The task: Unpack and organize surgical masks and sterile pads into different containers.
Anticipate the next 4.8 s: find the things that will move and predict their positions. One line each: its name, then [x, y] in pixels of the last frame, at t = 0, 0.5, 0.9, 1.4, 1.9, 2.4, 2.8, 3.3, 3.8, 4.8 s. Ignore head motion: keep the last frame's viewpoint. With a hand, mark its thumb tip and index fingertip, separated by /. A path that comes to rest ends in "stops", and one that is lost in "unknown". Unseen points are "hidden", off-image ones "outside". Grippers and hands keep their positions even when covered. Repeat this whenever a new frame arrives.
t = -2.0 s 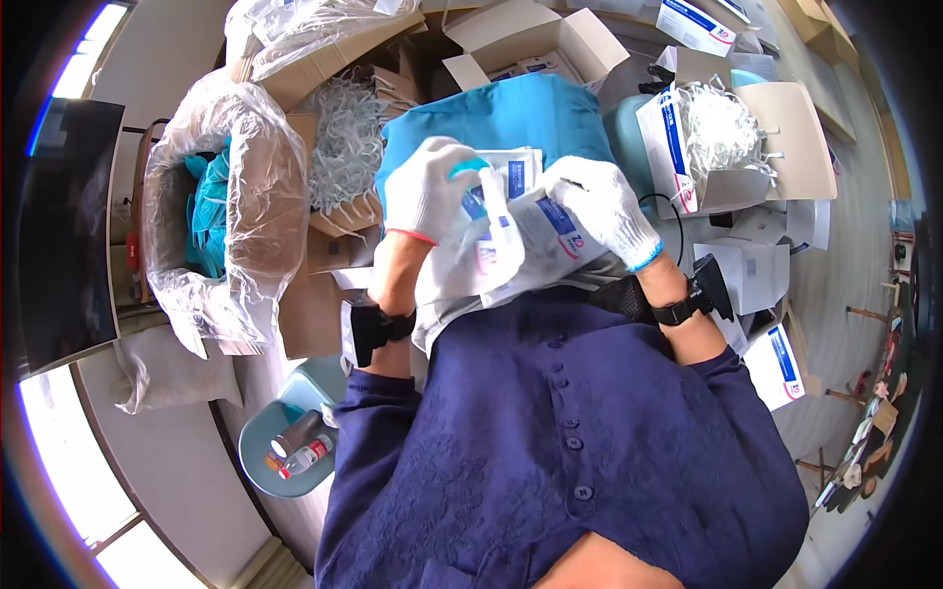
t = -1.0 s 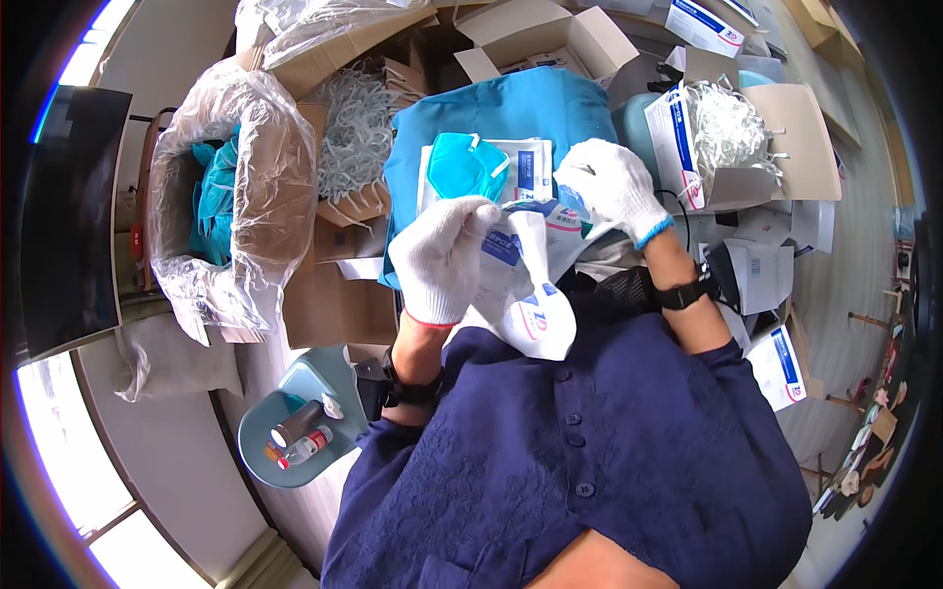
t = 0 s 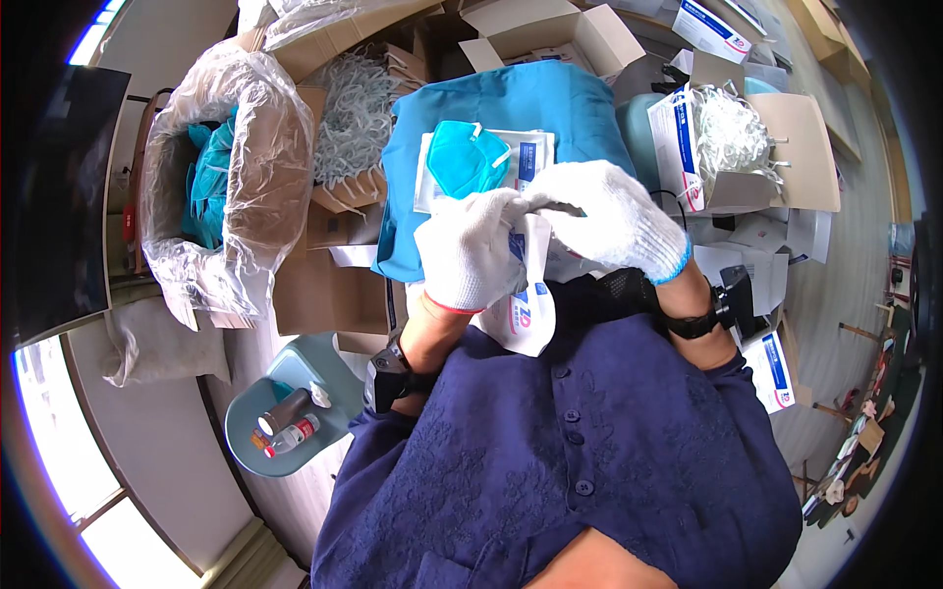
teal folded mask with white straps: [467, 158] [467, 158] [467, 158] [486, 155] hidden hidden hidden [464, 219] stops
teal folded mask with white straps: hidden [530, 201] [566, 196] [511, 246] [545, 230] stops
teal folded mask with white straps: hidden hidden hidden hidden hidden hidden hidden hidden [531, 212] [553, 231]
bunch of empty white wrappers: [519, 306] [514, 306] [389, 303] [444, 218] [472, 268] [476, 296] [484, 255] [507, 316] [489, 301] [393, 312]
white and blue mask wrapper: [545, 243] [523, 242] [512, 252] [462, 216] [479, 264] [481, 289] [487, 247] [515, 309] [493, 294] [401, 306]
white and blue mask wrapper: [504, 163] [504, 163] [504, 163] [504, 163] [479, 163] [482, 127] [515, 172] [528, 200] [520, 228] [444, 249]
left hand: [507, 212]/[515, 200] [490, 207]/[490, 202] [372, 195]/[378, 208] [482, 146]/[472, 110] [508, 201]/[509, 198] [505, 196]/[500, 160] [501, 158]/[501, 151] [484, 238]/[484, 235] [474, 199]/[470, 193] [327, 198]/[340, 228]
right hand: [547, 216]/[538, 204] [549, 216]/[542, 198] [564, 182]/[559, 168] [530, 236]/[511, 209] [540, 135]/[538, 123] [550, 102]/[552, 97] [519, 129]/[518, 124] [524, 119]/[532, 120] [525, 195]/[524, 178] [541, 128]/[549, 122]

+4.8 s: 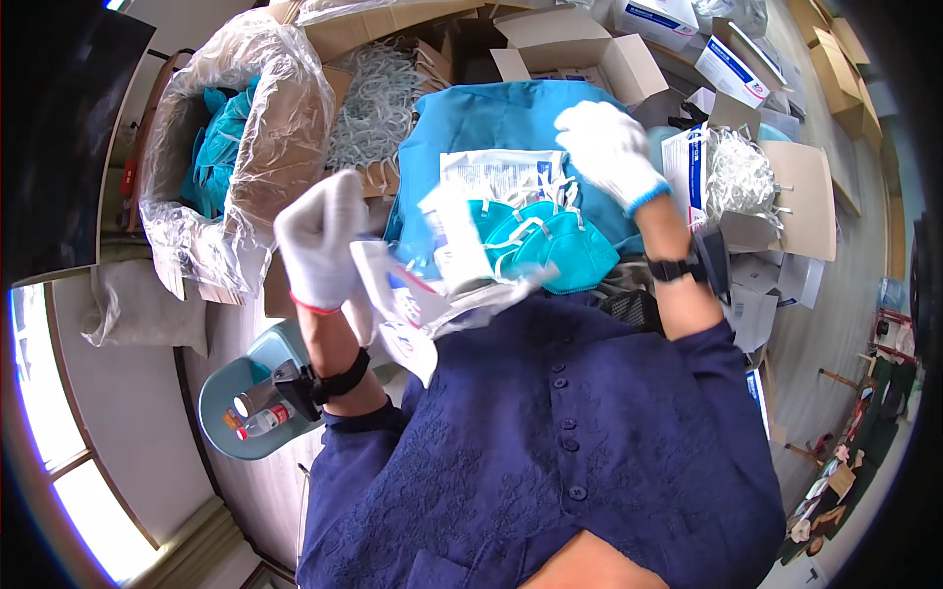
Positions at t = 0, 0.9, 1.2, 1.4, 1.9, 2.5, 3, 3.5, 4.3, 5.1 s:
teal folded mask with white straps: hidden hidden [611, 152] [668, 145] hidden hidden hidden hidden [593, 188] [660, 98]
bunch of empty white wrappers: [401, 306] [504, 284] [511, 326] [491, 310] [451, 239] [492, 165] outside hidden hidden hidden
white and blue mask wrapper: [410, 302] [509, 280] [519, 321] [498, 304] [456, 235] [492, 165] outside hidden hidden hidden
white and blue mask wrapper: [460, 250] [510, 267] [541, 307] [512, 295] [460, 229] [491, 157] outside hidden hidden hidden
white and blue mask wrapper: [501, 177] [559, 191] [544, 201] [521, 264] [469, 194] [507, 144] outside hidden hidden hidden
left hand: [351, 182]/[358, 215] [527, 208]/[548, 195] [502, 244]/[483, 238] [456, 201]/[453, 217] [412, 107]/[426, 113] [487, 130]/[479, 103] outside [444, 43]/[439, 34] [437, 125]/[450, 111] [501, 103]/[505, 76]
right hand: [561, 147]/[569, 142] [528, 117]/[539, 116] [551, 145]/[558, 141] [554, 190]/[554, 183] [621, 141]/[547, 112] [531, 161]/[533, 128] [635, 102]/[632, 92] [626, 156]/[632, 154] [591, 193]/[593, 200] [681, 131]/[691, 121]

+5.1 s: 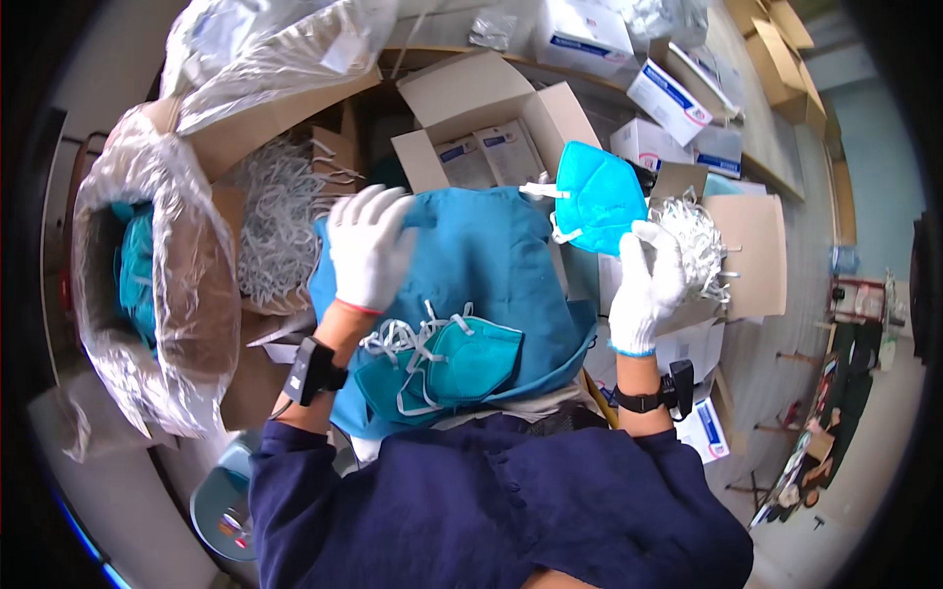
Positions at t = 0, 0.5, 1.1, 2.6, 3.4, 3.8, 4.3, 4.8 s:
teal folded mask with white straps: [600, 199] [570, 284] [591, 324] [536, 406] [545, 433] [565, 433] [585, 389] [549, 406]
left hand: [409, 230]/[410, 199] [530, 296]/[501, 271] [532, 360]/[500, 332] [507, 429]/[501, 450] [472, 462]/[480, 475] [438, 372]/[461, 380] [453, 330]/[433, 316] [425, 377]/[426, 370]
right hand: [624, 241]/[636, 228] [613, 315]/[646, 288] [633, 317]/[631, 319] [530, 396]/[571, 402] [554, 392]/[580, 389] [646, 391]/[614, 389] [632, 339]/[606, 314] [532, 355]/[537, 319]

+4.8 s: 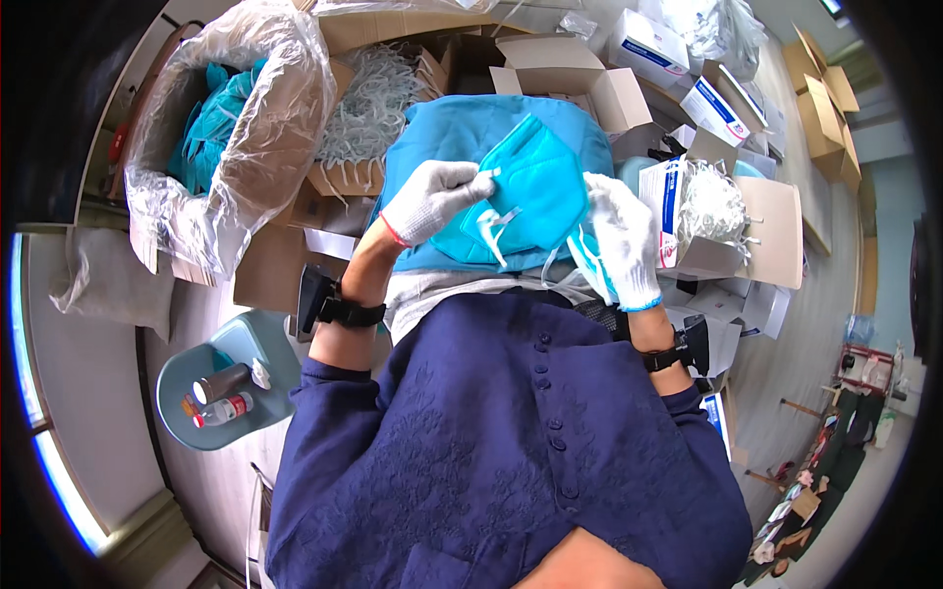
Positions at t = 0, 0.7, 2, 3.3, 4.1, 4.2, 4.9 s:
teal folded mask with white straps: [533, 183] [559, 159] [580, 222] [546, 271] [538, 218] [539, 216] [584, 265]
teal folded mask with white straps: [591, 265] hidden [609, 220] [571, 266] [596, 242] [598, 242] [604, 285]
left hand: [494, 185]/[491, 196] [545, 219]/[543, 204] [519, 216]/[531, 230] [532, 213]/[556, 237] [574, 244]/[558, 272] [570, 246]/[553, 275] [524, 234]/[547, 254]
right hand: [586, 194]/[590, 183] [600, 139]/[597, 151] [600, 148]/[583, 128] [550, 225]/[542, 218] [576, 176]/[593, 181] [582, 168]/[596, 174] [613, 174]/[610, 204]

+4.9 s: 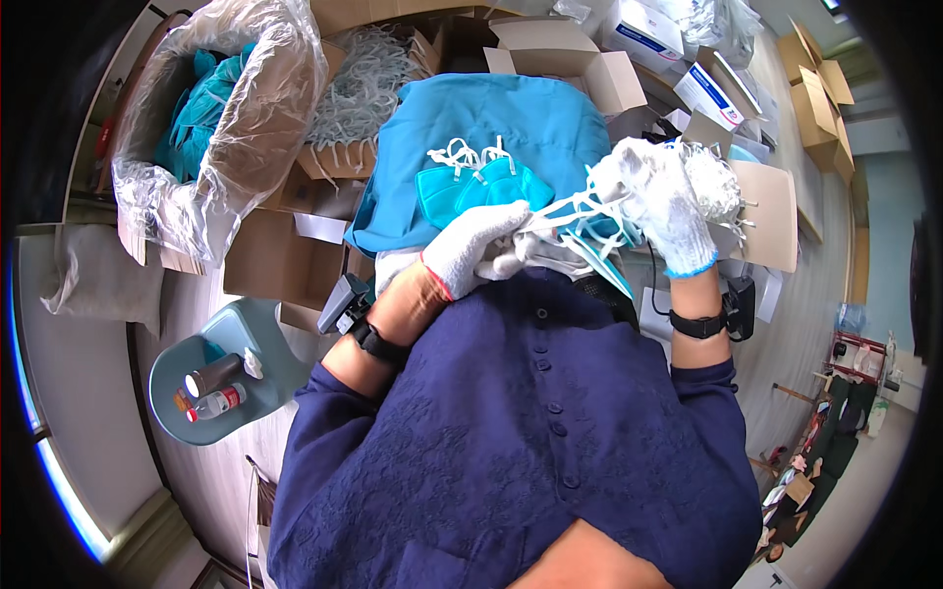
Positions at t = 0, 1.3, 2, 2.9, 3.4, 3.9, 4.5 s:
teal folded mask with white straps: [504, 188] [508, 205] [573, 163] [605, 151] [586, 178] [499, 163] [505, 171]
teal folded mask with white straps: [597, 236] [624, 226] hidden [613, 212] [632, 205] hidden hidden
teal folded mask with white straps: [607, 262] [647, 230] hidden [618, 220] [638, 211] hidden hidden
left hand: [526, 210]/[548, 231] [510, 181]/[504, 165] [529, 166]/[525, 173] [424, 194]/[444, 209] [481, 203]/[480, 210] [491, 230]/[480, 232] [532, 247]/[526, 256]
right hand: [617, 151]/[613, 181] [707, 163]/[681, 156] [606, 133]/[604, 137] [623, 129]/[618, 130] [634, 129]/[635, 123] [486, 194]/[477, 190] [504, 199]/[509, 199]

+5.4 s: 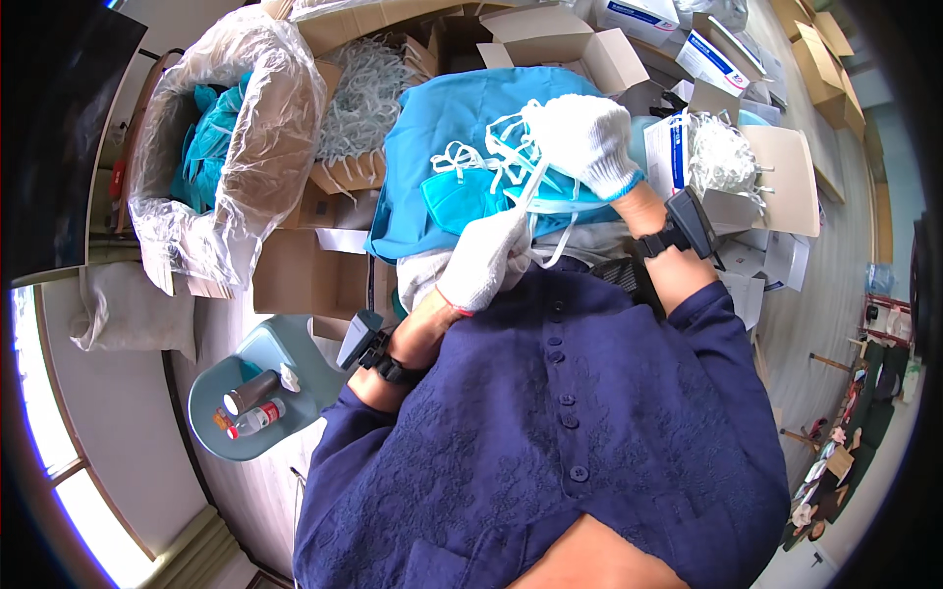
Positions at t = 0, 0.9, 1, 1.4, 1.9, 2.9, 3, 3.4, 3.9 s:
teal folded mask with white straps: [463, 200] [463, 200] [463, 200] [463, 200] [463, 205] [506, 139] [512, 135] [532, 121] [465, 200]
teal folded mask with white straps: [560, 194] [527, 210] [530, 214] [529, 214] [563, 192] [578, 205] [580, 205] [587, 197] [593, 169]
teal folded mask with white straps: [567, 203] [543, 226] [547, 231] [547, 234] [575, 204] [584, 208] [585, 207] [595, 201] [602, 184]
teal folded mask with white straps: [575, 208] [555, 237] [558, 241] [558, 245] [589, 212] [594, 209] [595, 208] [606, 202] [610, 195]
left hand: [521, 224]/[510, 251] [481, 228]/[496, 219] [487, 224]/[502, 220] [442, 199]/[463, 215] [449, 195]/[436, 218] [479, 157]/[483, 160] [492, 171]/[493, 176] [372, 209]/[408, 209] [438, 139]/[480, 176]
right hand: [533, 129]/[534, 116] [555, 229]/[577, 227] [559, 222]/[573, 225] [597, 184]/[586, 202] [585, 159]/[583, 153] [579, 131]/[589, 153] [582, 124]/[589, 148] [590, 123]/[612, 144] [639, 122]/[626, 108]

